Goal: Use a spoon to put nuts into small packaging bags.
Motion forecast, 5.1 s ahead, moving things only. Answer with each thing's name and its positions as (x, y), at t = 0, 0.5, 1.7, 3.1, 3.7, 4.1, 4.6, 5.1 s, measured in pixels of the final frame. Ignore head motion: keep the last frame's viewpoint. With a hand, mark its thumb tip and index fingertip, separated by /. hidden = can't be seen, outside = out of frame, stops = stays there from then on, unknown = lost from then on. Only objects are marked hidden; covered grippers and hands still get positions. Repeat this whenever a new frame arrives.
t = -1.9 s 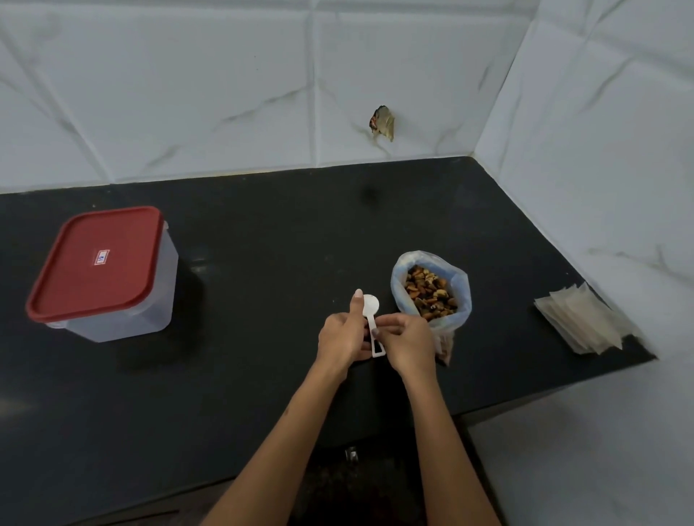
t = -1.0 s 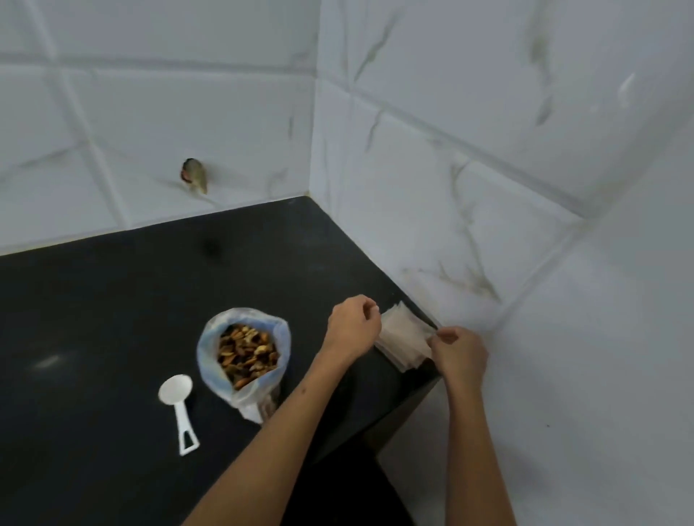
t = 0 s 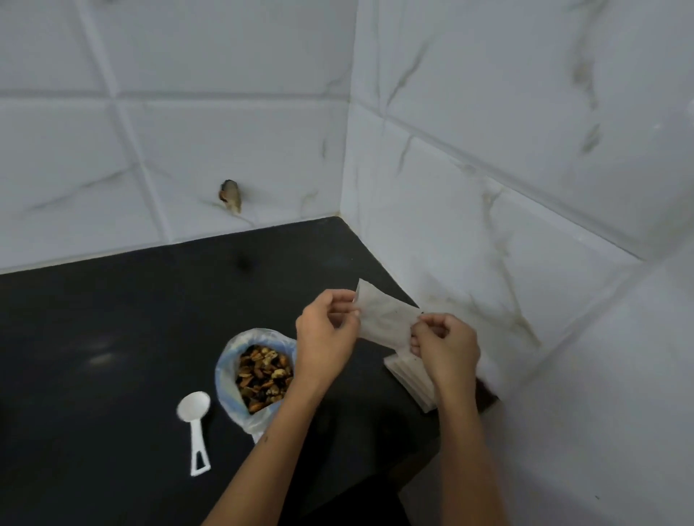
white plastic measuring spoon: (196, 431) (196, 431) (196, 431) (196, 431) (196, 431) (182, 416) (278, 374) (289, 350)
small clear zip bag: (387, 318) (107, 372) (99, 385) (104, 411) (103, 406) (101, 403) (170, 394) (199, 381)
left hand: (353, 311)/(356, 295) (37, 352)/(65, 342) (113, 395)/(92, 348) (150, 413)/(94, 384) (145, 403)/(90, 380) (136, 399)/(100, 386) (201, 397)/(169, 368) (223, 383)/(199, 363)
right hand: (416, 324)/(416, 320) (101, 346)/(119, 346) (119, 385)/(85, 412) (112, 410)/(113, 388) (181, 421)/(190, 427) (166, 442)/(185, 429) (276, 378)/(278, 365) (286, 341)/(287, 340)

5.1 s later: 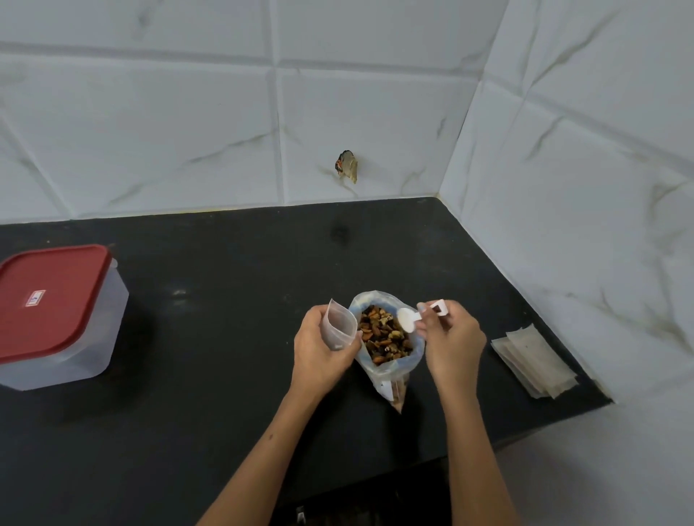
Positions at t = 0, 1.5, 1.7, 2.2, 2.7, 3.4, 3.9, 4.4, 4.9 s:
white plastic measuring spoon: (420, 314) (403, 315) (401, 318) (400, 323) (394, 329) (387, 328) (400, 325) (418, 288) (401, 285)
small clear zip bag: (338, 328) (341, 334) (340, 335) (339, 335) (344, 336) (343, 338) (340, 330) (379, 311) (382, 306)
left hand: (361, 333)/(340, 312) (362, 332)/(351, 331) (362, 334)/(351, 333) (362, 332)/(352, 333) (367, 335)/(357, 334) (371, 336)/(361, 336) (362, 335)/(348, 327) (396, 316)/(375, 300) (404, 310)/(384, 296)
right hand: (423, 305)/(422, 304) (405, 311)/(405, 317) (406, 313)/(406, 315) (410, 315)/(411, 319) (404, 324)/(405, 328) (395, 323)/(397, 327) (410, 326)/(409, 328) (434, 282)/(431, 283) (402, 296)/(400, 291)

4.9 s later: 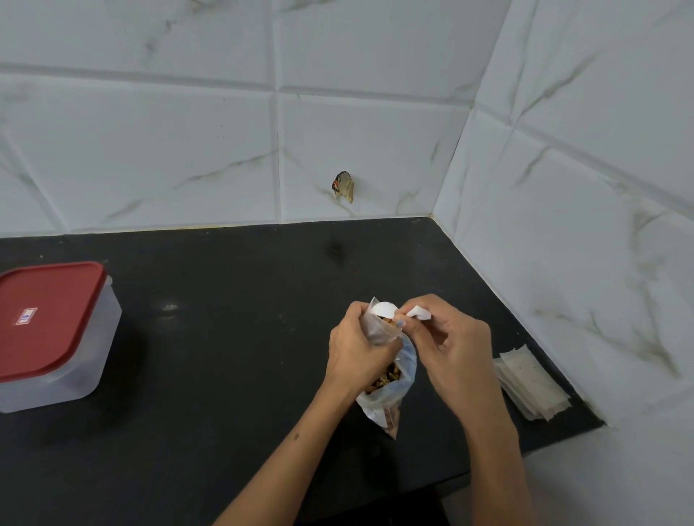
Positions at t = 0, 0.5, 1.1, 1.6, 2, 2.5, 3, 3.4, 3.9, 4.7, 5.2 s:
white plastic measuring spoon: (400, 312) (403, 306) (391, 330) (378, 342) (380, 342) (398, 345) (391, 354) (390, 353) (390, 351) (415, 345) (427, 315)
small clear zip bag: (378, 326) (375, 322) (328, 329) (330, 341) (330, 343) (329, 346) (334, 346) (333, 347) (339, 341) (359, 333) (387, 330)
left hand: (400, 331)/(380, 317) (401, 326)/(381, 310) (351, 336)/(336, 324) (356, 348)/(342, 333) (355, 349)/(342, 334) (354, 354)/(343, 340) (357, 355)/(349, 342) (357, 356)/(346, 341) (371, 348)/(344, 333) (370, 336)/(350, 323) (401, 344)/(378, 320)
right hand: (398, 318)/(396, 314) (402, 309)/(401, 302) (393, 328)/(391, 328) (378, 339)/(377, 340) (381, 335)/(381, 336) (403, 330)/(402, 341) (400, 348)/(399, 353) (396, 352)/(396, 354) (396, 349)/(398, 352) (423, 347)/(425, 347) (441, 308)/(440, 309)

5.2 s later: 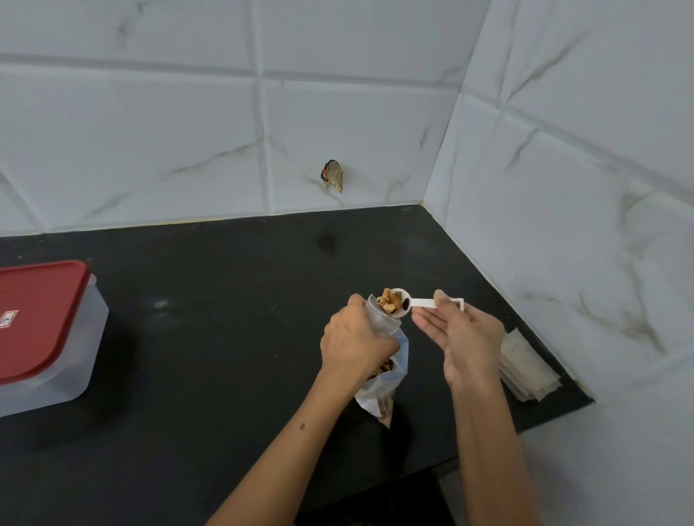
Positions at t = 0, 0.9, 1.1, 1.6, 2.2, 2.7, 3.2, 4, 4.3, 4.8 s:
white plastic measuring spoon: (420, 303) (390, 296) (382, 297) (376, 291) (406, 290) (382, 342) (381, 337) (382, 344) (379, 348) (376, 346)
small clear zip bag: (381, 319) (370, 306) (366, 304) (358, 300) (342, 301) (319, 340) (323, 349) (325, 344) stops
left hand: (395, 333)/(371, 309) (395, 313)/(377, 295) (395, 305)/(374, 292) (385, 304)/(364, 290) (364, 313)/(344, 294) (340, 341)/(323, 329) (340, 349)/(331, 332) (346, 345)/(335, 332) (345, 347)/(336, 335) (346, 346)/(335, 338)
right hand: (433, 295)/(433, 296) (389, 300)/(391, 291) (383, 299)/(382, 290) (375, 291)/(376, 286) (426, 283)/(424, 285) (385, 324)/(387, 331) (389, 328)/(388, 332) (388, 338)/(388, 340) (385, 345)/(386, 347) (385, 345)/(387, 347)

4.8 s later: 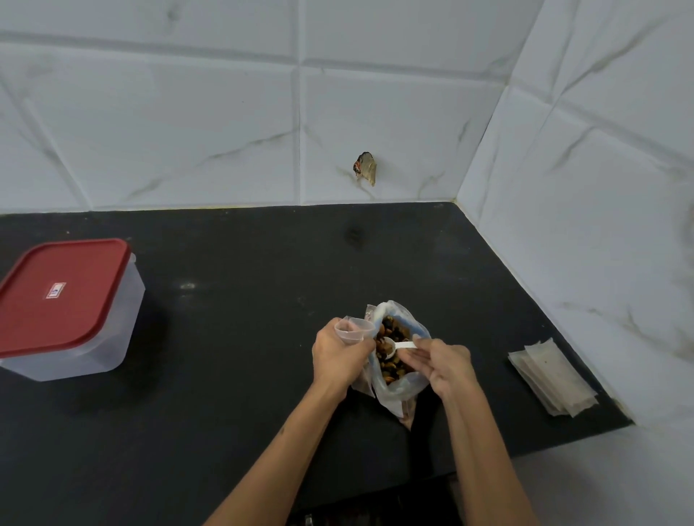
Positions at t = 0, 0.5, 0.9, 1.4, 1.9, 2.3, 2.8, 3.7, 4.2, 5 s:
white plastic measuring spoon: (402, 345) (408, 344) (403, 343) (410, 342) (437, 340) (455, 311) (427, 304) (411, 290) (433, 284) (392, 366)
small clear zip bag: (355, 337) (352, 337) (356, 336) (352, 336) (373, 325) (404, 320) (396, 313) (389, 305) (384, 303) (335, 311)
left hand: (372, 342)/(361, 333) (373, 341)/(356, 331) (374, 337)/(361, 334) (372, 335)/(358, 331) (380, 319)/(369, 311) (417, 329)/(401, 308) (424, 322)/(403, 300) (417, 313)/(393, 293) (401, 315)/(387, 292) (373, 291)/(348, 304)
right hand: (412, 344)/(413, 346) (412, 346)/(414, 344) (408, 338)/(409, 342) (411, 342)/(413, 342) (440, 341)/(442, 339) (458, 307)/(457, 308) (414, 322)/(415, 308) (413, 299)/(412, 298) (453, 284)/(452, 281) (410, 333)/(434, 320)

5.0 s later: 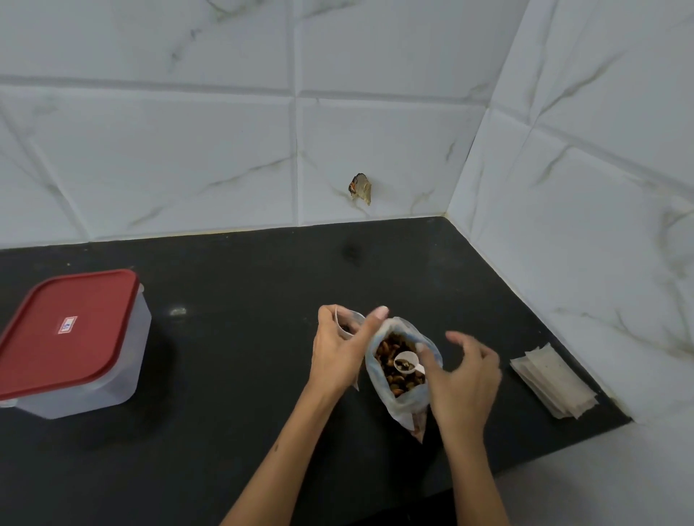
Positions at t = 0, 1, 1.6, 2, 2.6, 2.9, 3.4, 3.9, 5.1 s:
small clear zip bag: (348, 330) (332, 328) (327, 334) (312, 338) (300, 333) (302, 334) (298, 329) (296, 332) (279, 344)
left hand: (384, 308)/(358, 322) (326, 300)/(335, 308) (316, 303)/(323, 304) (307, 306)/(309, 310) (292, 301)/(299, 306) (292, 303)/(298, 309) (289, 303)/(297, 308) (297, 306)/(303, 310) (257, 317)/(277, 323)
right hand: (419, 346)/(441, 332) (348, 304)/(343, 301) (338, 312)/(335, 318) (312, 310)/(312, 313) (300, 305)/(300, 310) (309, 310)/(308, 316) (304, 311)/(303, 315) (305, 314)/(303, 316) (300, 318)/(298, 325)

